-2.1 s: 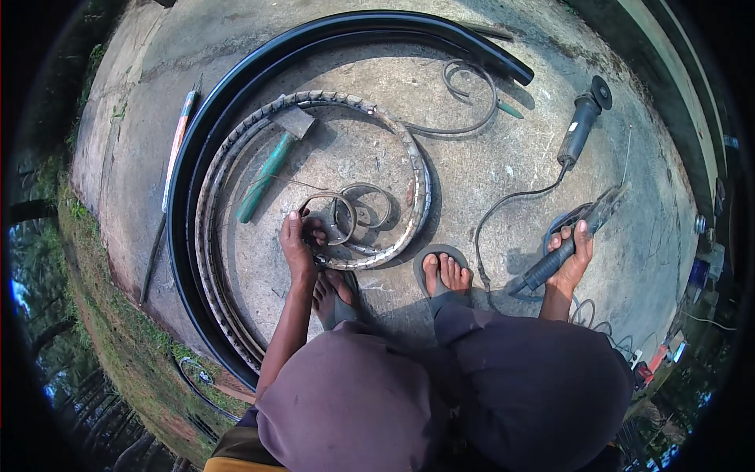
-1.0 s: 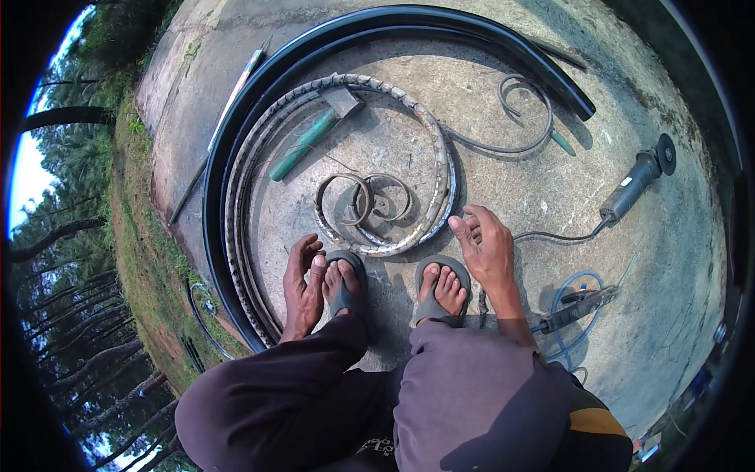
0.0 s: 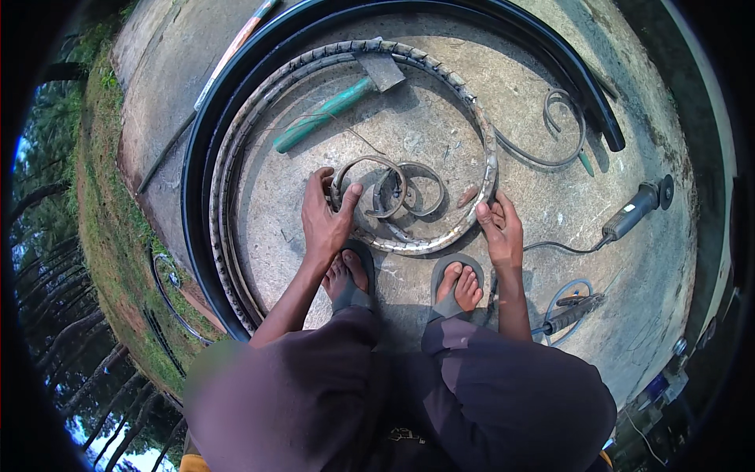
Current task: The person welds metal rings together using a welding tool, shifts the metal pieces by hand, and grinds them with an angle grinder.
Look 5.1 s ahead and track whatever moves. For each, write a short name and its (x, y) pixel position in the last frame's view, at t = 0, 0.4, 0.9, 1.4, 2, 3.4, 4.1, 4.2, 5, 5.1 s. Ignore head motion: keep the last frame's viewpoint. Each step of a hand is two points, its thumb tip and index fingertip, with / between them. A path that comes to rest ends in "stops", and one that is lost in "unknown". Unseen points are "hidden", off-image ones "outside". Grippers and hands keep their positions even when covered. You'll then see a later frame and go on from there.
notched metal spiral scroll: (369, 158) (367, 160) (369, 161) (370, 161) (373, 163) (366, 160) (361, 158) (361, 158) (354, 157) (354, 157)
green-handled hammer: (336, 106) (336, 106) (336, 106) (358, 107) (364, 94) (357, 101) stops
left hand: (355, 182)/(333, 176) (336, 180)/(350, 198) (342, 115)/(326, 89) (364, 114)/(361, 94) (366, 104)/(361, 84) (416, 254)/(408, 204) (432, 263)/(426, 219) (435, 265)/(433, 223) (384, 240)/(386, 209) (371, 233)/(373, 201)
right hand: (480, 204)/(497, 192) (470, 206)/(481, 197) (453, 224)/(466, 222) (463, 229)/(471, 232) (457, 229)/(466, 227) (469, 211)/(475, 203) (514, 176)/(528, 160) (517, 166)/(532, 150) (468, 184)/(488, 167) (470, 185)/(488, 169)

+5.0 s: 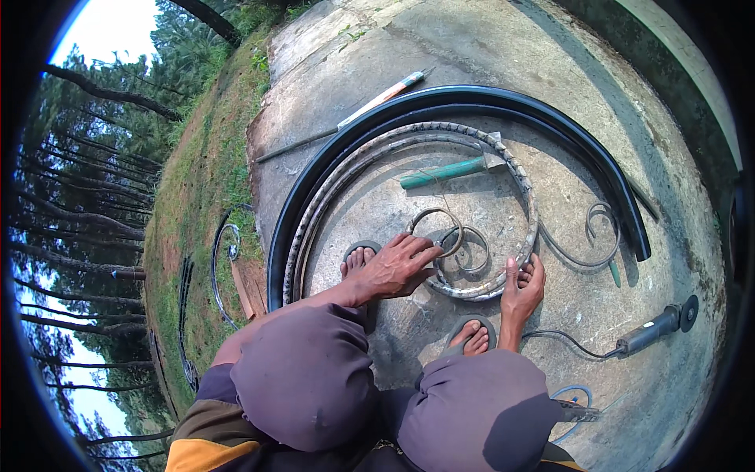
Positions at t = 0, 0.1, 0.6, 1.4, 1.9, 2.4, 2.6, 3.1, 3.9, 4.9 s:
notched metal spiral scroll: (434, 210) (434, 210) (432, 212) (452, 223) stops
long hooked metal bending bar: (323, 135) (323, 135) (323, 135) (356, 125) (355, 116) (353, 105) (393, 79) (577, 244) (526, 296) (544, 284)
left hand: (430, 274)/(441, 250) (424, 263)/(435, 239) (392, 205)/(390, 184) (295, 143)/(288, 140) (285, 139)/(273, 143) (286, 144)/(276, 156) (304, 156)/(298, 177) (496, 241)/(503, 217) (402, 165)/(397, 146) (426, 249)/(422, 217)
right hand: (509, 259)/(531, 255) (510, 260)/(530, 256) (524, 263)/(533, 267) (538, 368)/(556, 369) (547, 329)/(568, 324) (541, 305)/(561, 297) (506, 212)/(530, 203) (668, 157)/(639, 161) (472, 363)/(472, 375) (491, 353)/(489, 366)

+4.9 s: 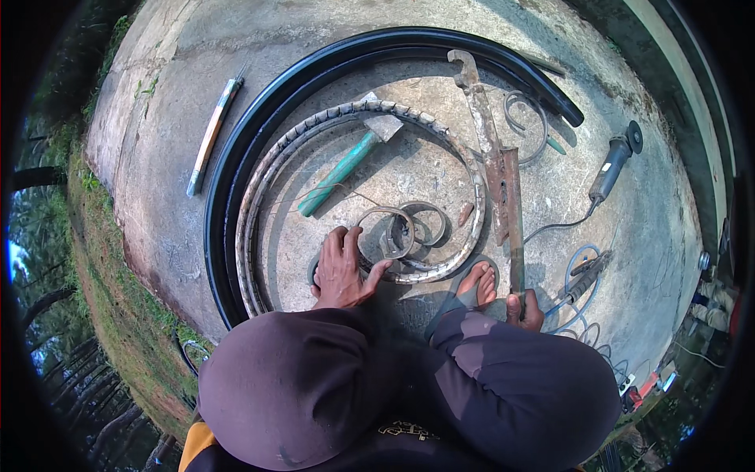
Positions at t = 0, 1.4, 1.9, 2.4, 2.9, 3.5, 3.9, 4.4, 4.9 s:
long hooked metal bending bar: (512, 206) (536, 229) (523, 231) (523, 207) stops
left hand: (384, 253)/(355, 226) (370, 212)/(364, 224) (376, 212)/(367, 226) (371, 214)/(362, 228) (368, 220)/(356, 237) (371, 219)/(361, 225) (357, 229)/(337, 219) (368, 230)/(350, 216) (368, 248)/(336, 254)
right hand: (511, 295)/(512, 300) (543, 304)/(545, 316) (525, 280)/(536, 277) (472, 209)/(490, 203) (467, 217)/(480, 223) (470, 218)/(482, 217) (462, 209)/(474, 205) (460, 213)/(477, 215) (455, 225)/(476, 218)

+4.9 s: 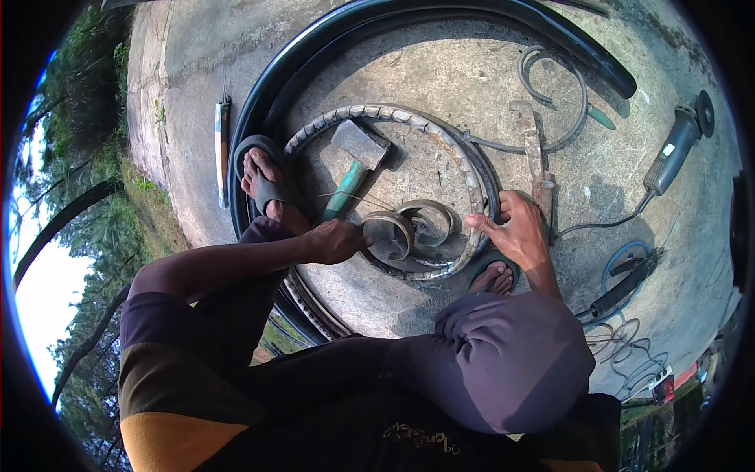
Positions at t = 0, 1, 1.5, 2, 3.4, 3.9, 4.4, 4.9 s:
notched metal spiral scroll: (385, 212) (396, 217) (388, 211) (383, 211) (380, 206) (379, 195) (393, 200) (401, 201)
left hand: (378, 245)/(355, 246) (390, 220)/(369, 245) (389, 203)/(388, 224) (376, 196)/(372, 207) (52, 128)/(47, 127) (152, 214)/(148, 209) (379, 231)/(373, 215) (383, 223)/(379, 222)
right hand: (467, 221)/(503, 201) (474, 216)/(504, 215) (482, 172)/(503, 149) (488, 155)/(489, 153) (436, 180)/(444, 148) (470, 172)/(485, 142) (496, 234)/(512, 210) (484, 242)/(495, 241)

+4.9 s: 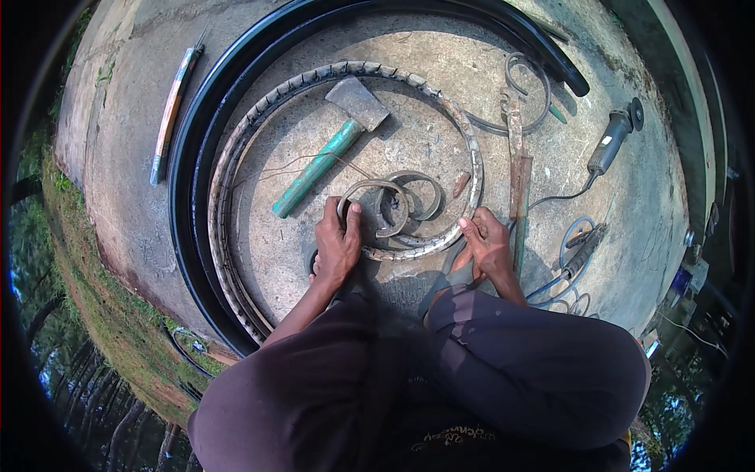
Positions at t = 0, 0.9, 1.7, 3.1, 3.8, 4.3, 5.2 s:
notched metal spiral scroll: (374, 181) (397, 182) (408, 184) (395, 178) (399, 178) (395, 179) (377, 177)
left hand: (355, 203)/(347, 205) (353, 202)/(345, 207) (335, 190)/(336, 213) (346, 190)/(346, 210) (345, 191)/(341, 210) (343, 188)/(340, 211) (350, 187)/(348, 208)
right hand: (462, 220)/(468, 221) (453, 217)/(464, 225) (456, 219)/(459, 221) (464, 216)/(463, 217) (464, 218)/(464, 220) (479, 213)/(477, 212) (505, 217)/(527, 202)

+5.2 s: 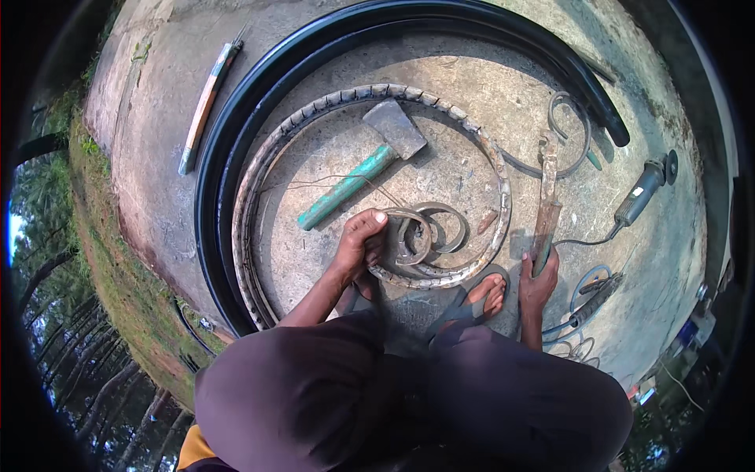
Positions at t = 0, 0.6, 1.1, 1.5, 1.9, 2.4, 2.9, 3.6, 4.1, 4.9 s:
notched metal spiral scroll: (399, 210) (382, 216) (390, 225) (391, 224) (395, 213) (392, 208) (383, 205) stops
green-handled hammer: (361, 176) (361, 176) (361, 176) (361, 176) (361, 176) (361, 176) (361, 176) (361, 176) (361, 176) (312, 204)
long hooked metal bending bar: (544, 236) (555, 238) (561, 241) (569, 252) (555, 242) (586, 255) (641, 277) (622, 270) (625, 264) (619, 272)
left hand: (372, 210)/(369, 230) (395, 219)/(394, 235) (407, 223)/(417, 230) (409, 224)/(416, 232) (394, 221)/(398, 236) (377, 209)/(373, 217) (368, 213)/(345, 196) (367, 288)/(361, 280) (371, 267)/(365, 249) (314, 230)/(299, 227)
right hand: (523, 254)/(548, 241) (534, 253)/(554, 245) (546, 254)/(571, 251) (547, 258)/(572, 255) (536, 250)/(549, 248) (575, 267)/(571, 269) (639, 270)/(644, 279) (624, 271)/(620, 274) (626, 268)/(626, 270) (623, 253)/(637, 247)

